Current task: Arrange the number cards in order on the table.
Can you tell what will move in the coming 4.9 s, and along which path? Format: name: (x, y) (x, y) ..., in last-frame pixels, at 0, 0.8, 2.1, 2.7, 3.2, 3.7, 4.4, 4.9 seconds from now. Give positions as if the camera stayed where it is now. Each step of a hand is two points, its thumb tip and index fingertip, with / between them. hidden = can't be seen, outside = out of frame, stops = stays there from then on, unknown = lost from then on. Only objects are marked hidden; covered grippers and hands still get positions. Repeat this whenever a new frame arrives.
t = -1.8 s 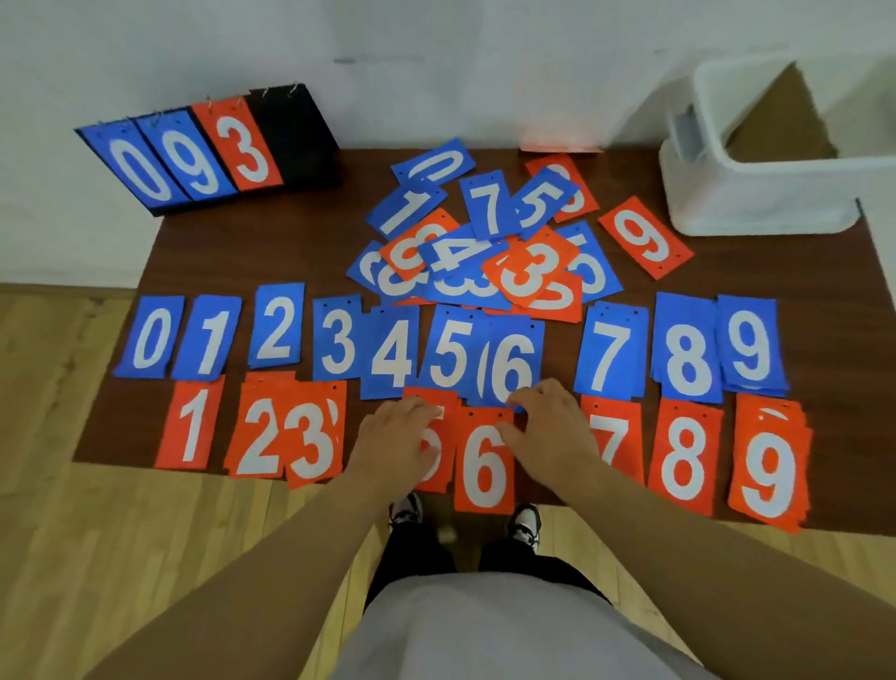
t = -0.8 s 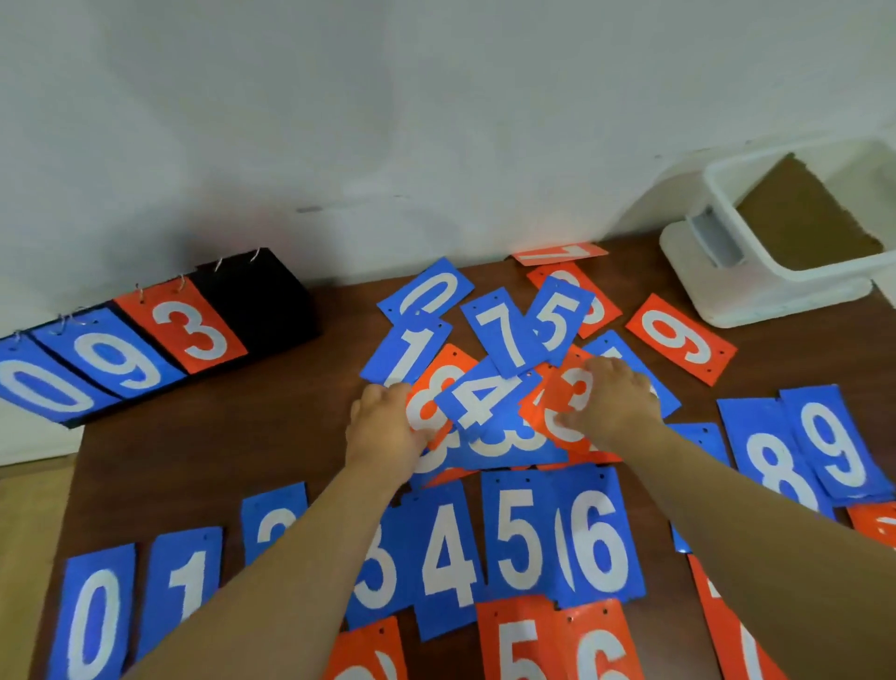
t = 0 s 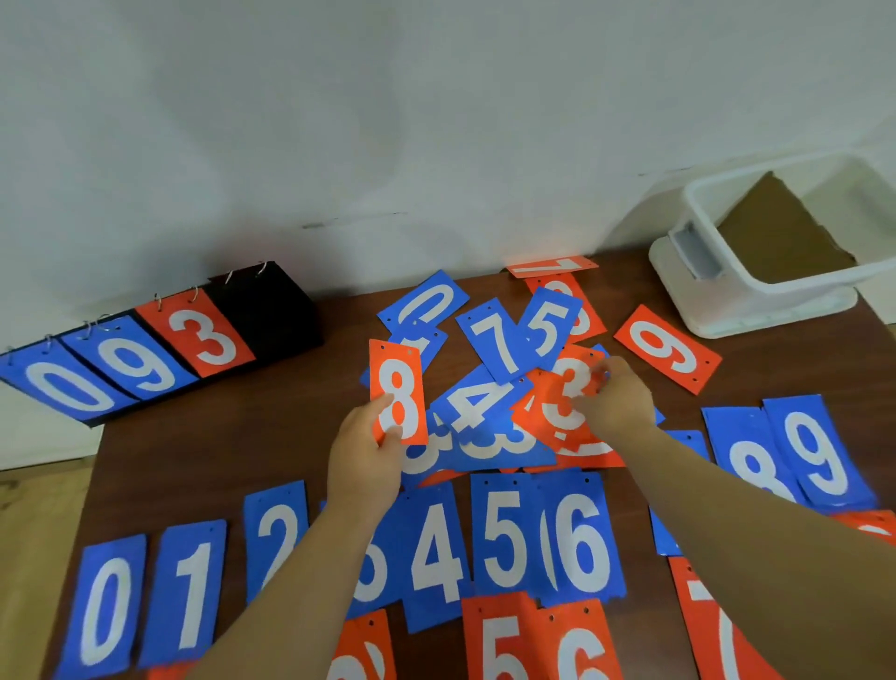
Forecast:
red number 8 card: (398, 393) (458, 465) outside (537, 653) (837, 623) (829, 620) (820, 629) (820, 629)
red number 3 card: (564, 394) (648, 378) outside outside stops
blue number 1 card: (419, 341) (419, 341) (419, 341) (419, 341) (419, 341) (419, 341) (419, 341) (405, 359)
left hand: (394, 420)/(381, 393) (451, 503)/(429, 461) outside (497, 653)/(515, 616) (816, 634)/(802, 582) (816, 608)/(781, 559) (468, 488)/(427, 456) (401, 386)/(365, 361)
right hand: (574, 400)/(595, 368) (689, 385)/(678, 365) outside (582, 662)/(576, 640) (877, 627)/(859, 608) (865, 598)/(851, 576) (633, 440)/(624, 407) (495, 352)/(517, 330)

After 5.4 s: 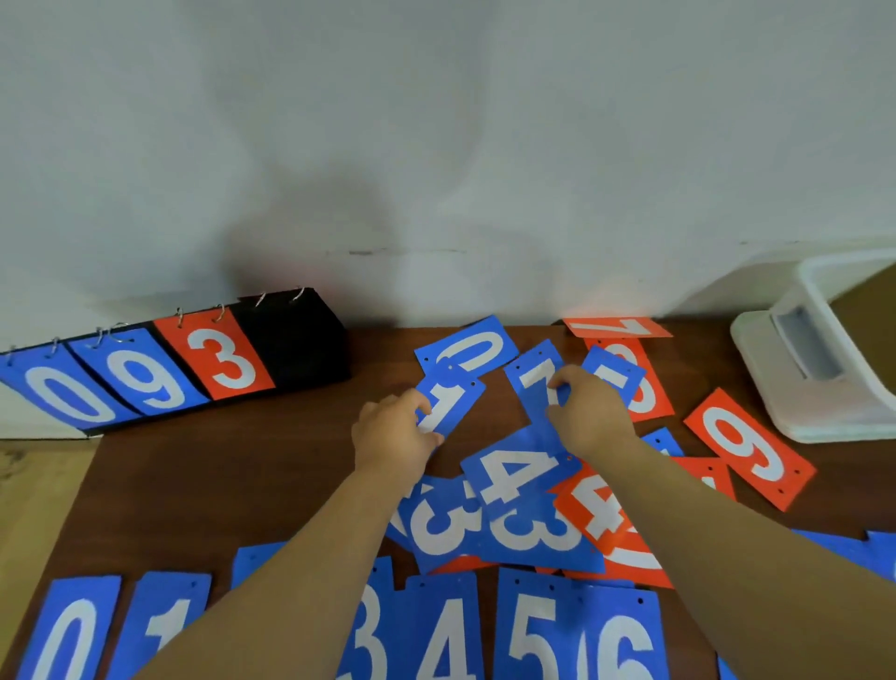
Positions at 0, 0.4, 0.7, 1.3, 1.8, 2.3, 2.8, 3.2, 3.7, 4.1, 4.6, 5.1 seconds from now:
blue number 1 card: (444, 401) (433, 408) (430, 433) outside outside outside outside outside (174, 647) (167, 656) (158, 627) (158, 627)
blue number 7 card: (539, 381) (564, 414) (602, 463) outside outside (740, 629) (743, 619) stops
blue number 5 card: (612, 374) (612, 374) (612, 374) (612, 374) (612, 374) (612, 374) (612, 374) (612, 374) (612, 374) (612, 374) (612, 374) (599, 390)
left hand: (439, 429)/(426, 405) (439, 427)/(438, 406) (425, 450)/(441, 415) outside outside outside outside outside outside/(124, 632) (154, 653)/(152, 600) (381, 496)/(368, 447) (455, 359)/(429, 327)
right hand: (559, 407)/(556, 387) (583, 429)/(576, 412) (629, 473)/(620, 453) outside outside (787, 668)/(797, 646) outside outside (192, 653)/(188, 637) (208, 632)/(229, 593) (496, 491)/(513, 470) (576, 403)/(644, 394)

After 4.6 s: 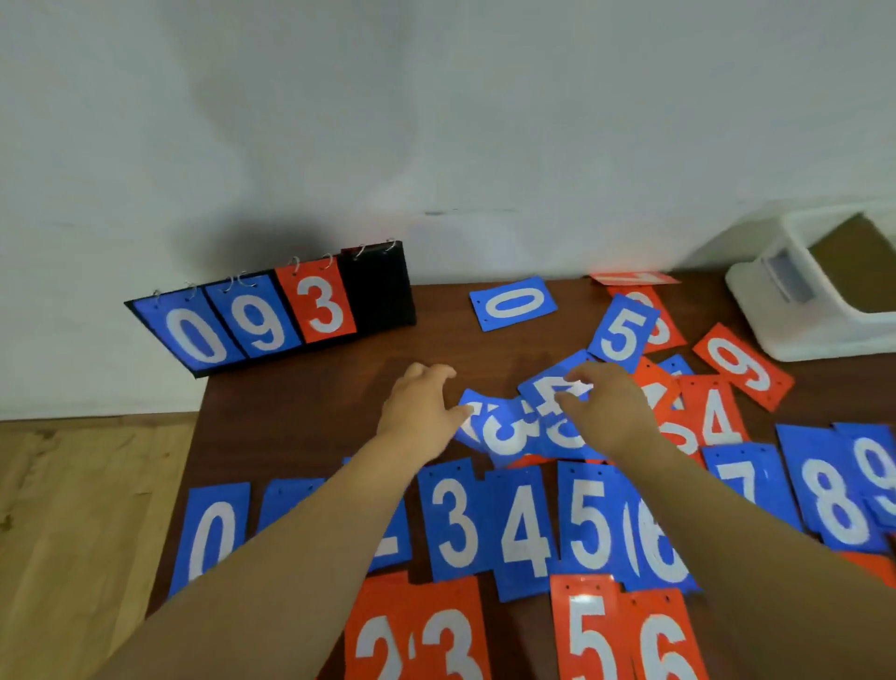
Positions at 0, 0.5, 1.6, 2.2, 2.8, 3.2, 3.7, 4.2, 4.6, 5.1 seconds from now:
blue number 0 card: (512, 303) (514, 303) (551, 329) (504, 529) (346, 583) outside outside (195, 662) stops
blue number 5 card: (623, 332) (624, 328) (665, 345) (594, 522) (595, 530) stops
left hand: (469, 403)/(451, 369) (504, 306)/(478, 282) (529, 325)/(530, 278) (485, 500)/(481, 458) (304, 580)/(273, 524) outside/(169, 660) (198, 673)/(186, 626) (397, 566)/(375, 507) (587, 475)/(556, 428) (679, 421)/(640, 374)
right hand: (559, 395)/(569, 381) (606, 338)/(659, 329) (670, 346)/(686, 323) (595, 522)/(604, 490) (370, 588)/(356, 593) (261, 649)/(260, 641) (312, 635)/(322, 598) (543, 570)/(562, 525) (738, 495)/(747, 466) (707, 426)/(735, 401)

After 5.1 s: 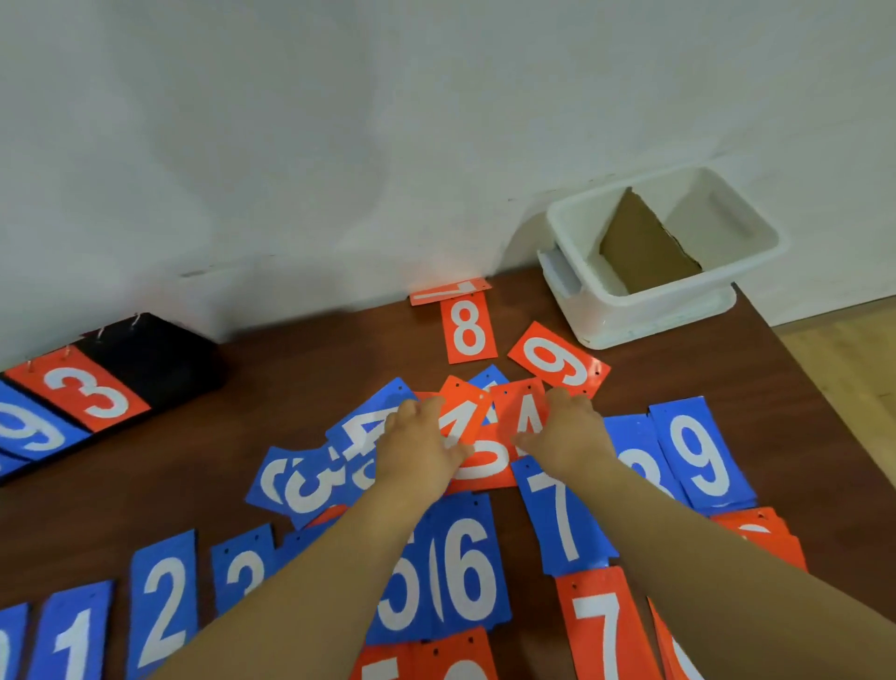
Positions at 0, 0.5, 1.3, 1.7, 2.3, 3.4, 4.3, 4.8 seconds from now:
red number 4 card: (456, 414) (454, 405) (379, 394) (367, 519) outside outside outside outside
red number 4 card: (524, 414) (513, 395) (502, 368) (487, 500) outside hidden hidden hidden
blue number 4 card: (368, 423) (368, 423) (368, 423) (368, 423) (368, 423) (368, 423) (368, 423) (392, 417)
left hand: (473, 441)/(439, 397) (468, 425)/(450, 384) (368, 395)/(358, 367) (342, 530)/(332, 490) outside outside (314, 586)/(302, 525) (389, 446)/(373, 411)
right hand: (510, 439)/(545, 403) (510, 416)/(525, 372) (506, 367)/(503, 352) (503, 494)/(500, 471) outside outside (455, 569)/(470, 537) (553, 394)/(567, 374)

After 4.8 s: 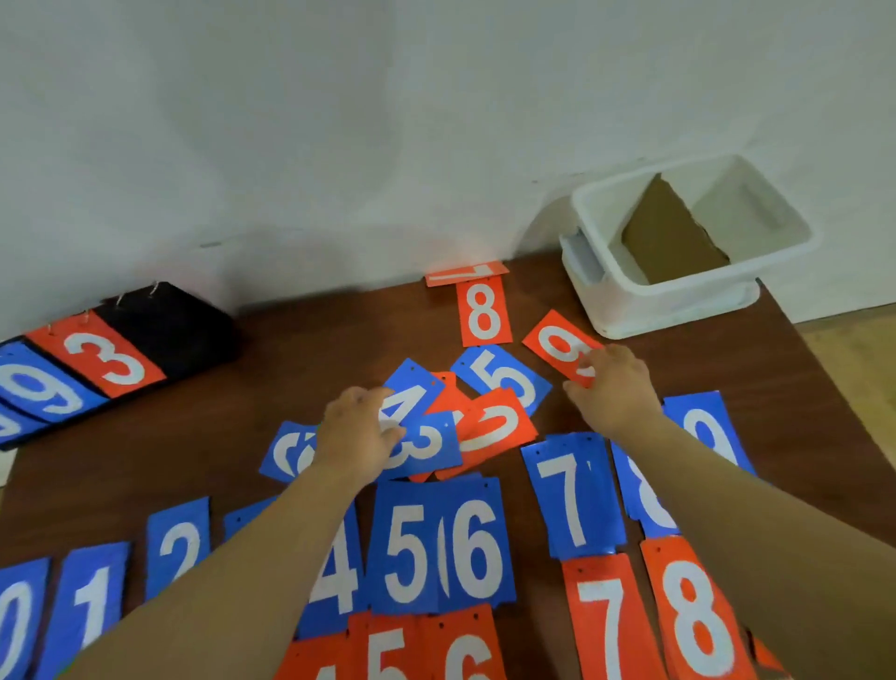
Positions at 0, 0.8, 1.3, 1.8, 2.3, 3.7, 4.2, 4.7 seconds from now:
blue number 4 card: (405, 397) (379, 359) (319, 419) (100, 596) outside outside (309, 556) (315, 555)
red number 6 card: (566, 346) (560, 326) (387, 502) (193, 611) outside (466, 675) stops
left hand: (401, 425)/(386, 390) (367, 362)/(376, 341) (305, 478)/(297, 419) outside/(72, 604) outside/(203, 641) outside/(253, 650) (300, 565)/(302, 526) (374, 423)/(357, 396)
right hand: (568, 381)/(582, 362) (578, 344)/(571, 327) (388, 476)/(359, 475) (179, 670)/(181, 639) outside outside (350, 553)/(350, 540) (470, 371)/(484, 359)

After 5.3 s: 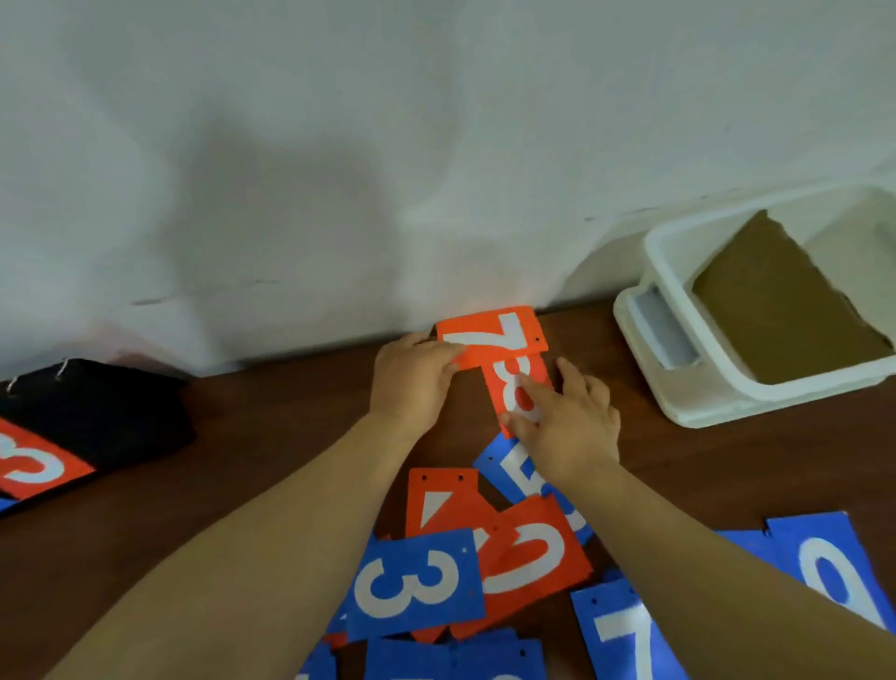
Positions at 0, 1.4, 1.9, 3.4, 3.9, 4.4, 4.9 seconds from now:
red number 7 card: (491, 335) (439, 341) (409, 622) outside outside outside outside
red number 8 card: (519, 391) (539, 372) (614, 580) outside stops
left hand: (449, 369)/(454, 353) (410, 365)/(414, 336) (363, 650)/(377, 586) outside outside outside outside
right hand: (506, 411)/(521, 371) (543, 399)/(555, 383) (641, 626)/(643, 583) outside outside outside outside/(601, 663)

